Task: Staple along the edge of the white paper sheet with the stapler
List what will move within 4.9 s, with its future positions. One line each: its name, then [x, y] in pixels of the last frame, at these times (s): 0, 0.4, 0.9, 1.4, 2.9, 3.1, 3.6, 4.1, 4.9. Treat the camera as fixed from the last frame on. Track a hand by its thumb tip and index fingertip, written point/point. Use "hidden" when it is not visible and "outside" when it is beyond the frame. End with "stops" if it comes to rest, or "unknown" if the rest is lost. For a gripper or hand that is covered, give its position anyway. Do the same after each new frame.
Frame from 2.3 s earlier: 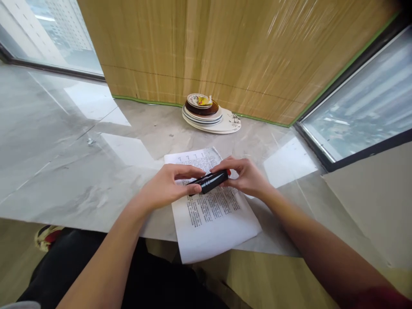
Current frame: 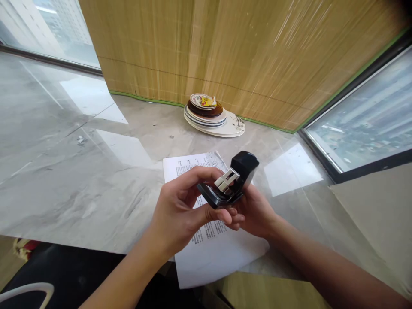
black stapler: [229, 182] [232, 189] [238, 205] [235, 208] [236, 216] [235, 216] [235, 208] [240, 217] [234, 208]
left hand: [246, 217]/[228, 184] [251, 219]/[235, 194] [231, 210]/[231, 199] [223, 210]/[224, 201] [230, 214]/[234, 211] [228, 212]/[233, 209] [227, 211]/[225, 204] [231, 218]/[229, 209] [230, 204]/[227, 205]
right hand: [233, 172]/[217, 197] [244, 177]/[226, 177] [260, 215]/[242, 204] [235, 213]/[246, 200] [237, 223]/[238, 216] [234, 221]/[237, 213] [257, 237]/[236, 203] [248, 238]/[245, 210] [268, 216]/[242, 207]

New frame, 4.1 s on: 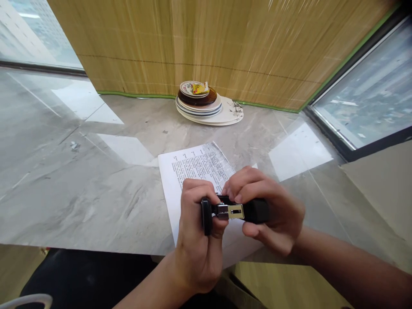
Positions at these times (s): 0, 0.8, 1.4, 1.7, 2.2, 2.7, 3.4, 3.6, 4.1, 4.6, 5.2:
black stapler: [233, 211] [228, 202] [220, 192] [222, 200] [214, 214] [216, 220] [219, 213] [219, 220] [222, 218] [227, 203] [197, 177]
left hand: [224, 213]/[221, 204] [223, 198]/[220, 199] [231, 200]/[222, 186] [237, 205]/[232, 196] [169, 210]/[222, 217] [176, 199]/[226, 224] [197, 187]/[216, 170] [200, 188]/[212, 168] [180, 170]/[200, 170] [214, 173]/[219, 166] [184, 163]/[197, 159]
right hand: [242, 234]/[237, 204] [263, 209]/[237, 200] [218, 208]/[216, 185] [220, 214]/[222, 192] [214, 229]/[213, 205] [212, 235]/[214, 210] [238, 180]/[202, 202] [219, 209]/[198, 210] [214, 215]/[212, 202] [215, 178]/[211, 178] [217, 201]/[197, 175]

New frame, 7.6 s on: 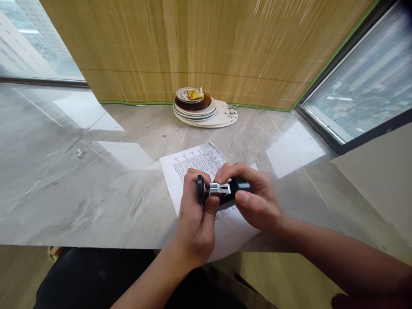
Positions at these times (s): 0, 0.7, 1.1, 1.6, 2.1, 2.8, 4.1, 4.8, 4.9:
black stapler: [223, 191] [213, 185] [211, 187] [200, 197] [203, 202] [214, 190] [227, 191] [227, 190] [226, 195]
left hand: [215, 190]/[214, 189] [204, 179]/[203, 184] [203, 178]/[201, 182] [204, 174]/[197, 185] [204, 175]/[201, 185] [216, 189]/[206, 191] [224, 194]/[224, 193] [216, 194]/[218, 186] [211, 191]/[218, 181]
right hand: [236, 196]/[221, 184] [219, 199]/[219, 176] [217, 199]/[217, 177] [219, 207]/[213, 179] [218, 198]/[208, 178] [218, 200]/[220, 186] [227, 197]/[227, 189] [242, 204]/[230, 182] [255, 210]/[222, 176]

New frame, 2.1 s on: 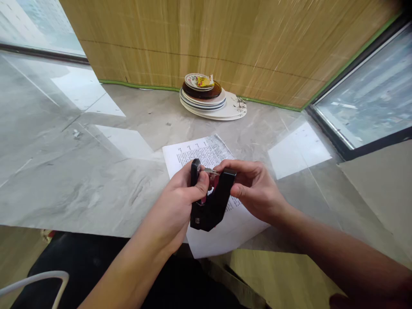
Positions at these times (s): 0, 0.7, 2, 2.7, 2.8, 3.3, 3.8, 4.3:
black stapler: [212, 196] [226, 184] [240, 186] [242, 184] [241, 190] [254, 218] [256, 227] [239, 184]
left hand: [214, 166]/[210, 178] [230, 183]/[217, 184] [236, 188]/[235, 188] [228, 188]/[230, 179] [223, 184]/[229, 174] outside/[261, 192] [292, 283]/[267, 200] [214, 178]/[228, 171]
right hand: [230, 193]/[219, 171] [229, 195]/[235, 179] [240, 192]/[241, 183] [261, 202]/[246, 176] [279, 209]/[238, 169] [271, 304]/[241, 201] [260, 284]/[248, 219] [230, 211]/[230, 172]

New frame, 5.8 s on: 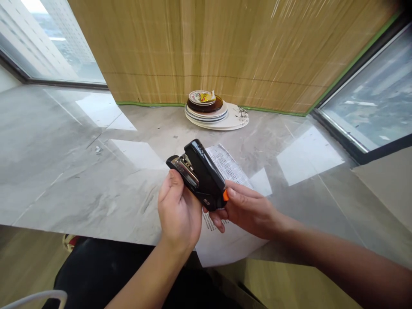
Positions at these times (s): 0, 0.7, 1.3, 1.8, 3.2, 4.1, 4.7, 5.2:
black stapler: [200, 175] [203, 174] [213, 171] [226, 193] [252, 203] [264, 203] [271, 188] [262, 178]
white printed paper sheet: [220, 210] [220, 210] [220, 210] [220, 210] [217, 194] stops
left hand: [175, 165]/[191, 171] [175, 167]/[190, 168] [192, 177]/[197, 171] [212, 179]/[228, 171] [249, 230]/[249, 191] [238, 221]/[227, 181] [227, 221]/[223, 180] [228, 214]/[235, 189]
right hand: [228, 189]/[217, 201] [233, 179]/[206, 190] [241, 175]/[209, 184] [249, 259]/[211, 176] [238, 183]/[241, 192] [238, 177]/[242, 189] [274, 202]/[260, 188] [264, 194]/[251, 180]

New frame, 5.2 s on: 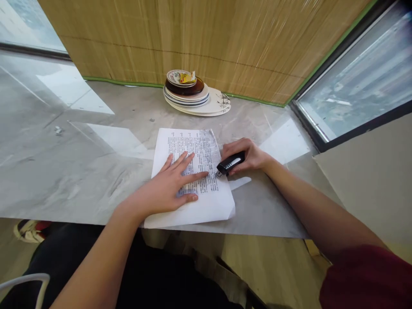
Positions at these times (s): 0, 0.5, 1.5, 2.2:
black stapler: [230, 163] [232, 144] [209, 127] [215, 126]
left hand: [197, 196]/[207, 174] [197, 186]/[203, 172] [205, 124]/[200, 126] [210, 133]/[204, 118]
right hand: [231, 177]/[221, 165] [227, 149]/[225, 142] [230, 126]/[215, 135] [234, 124]/[224, 134]

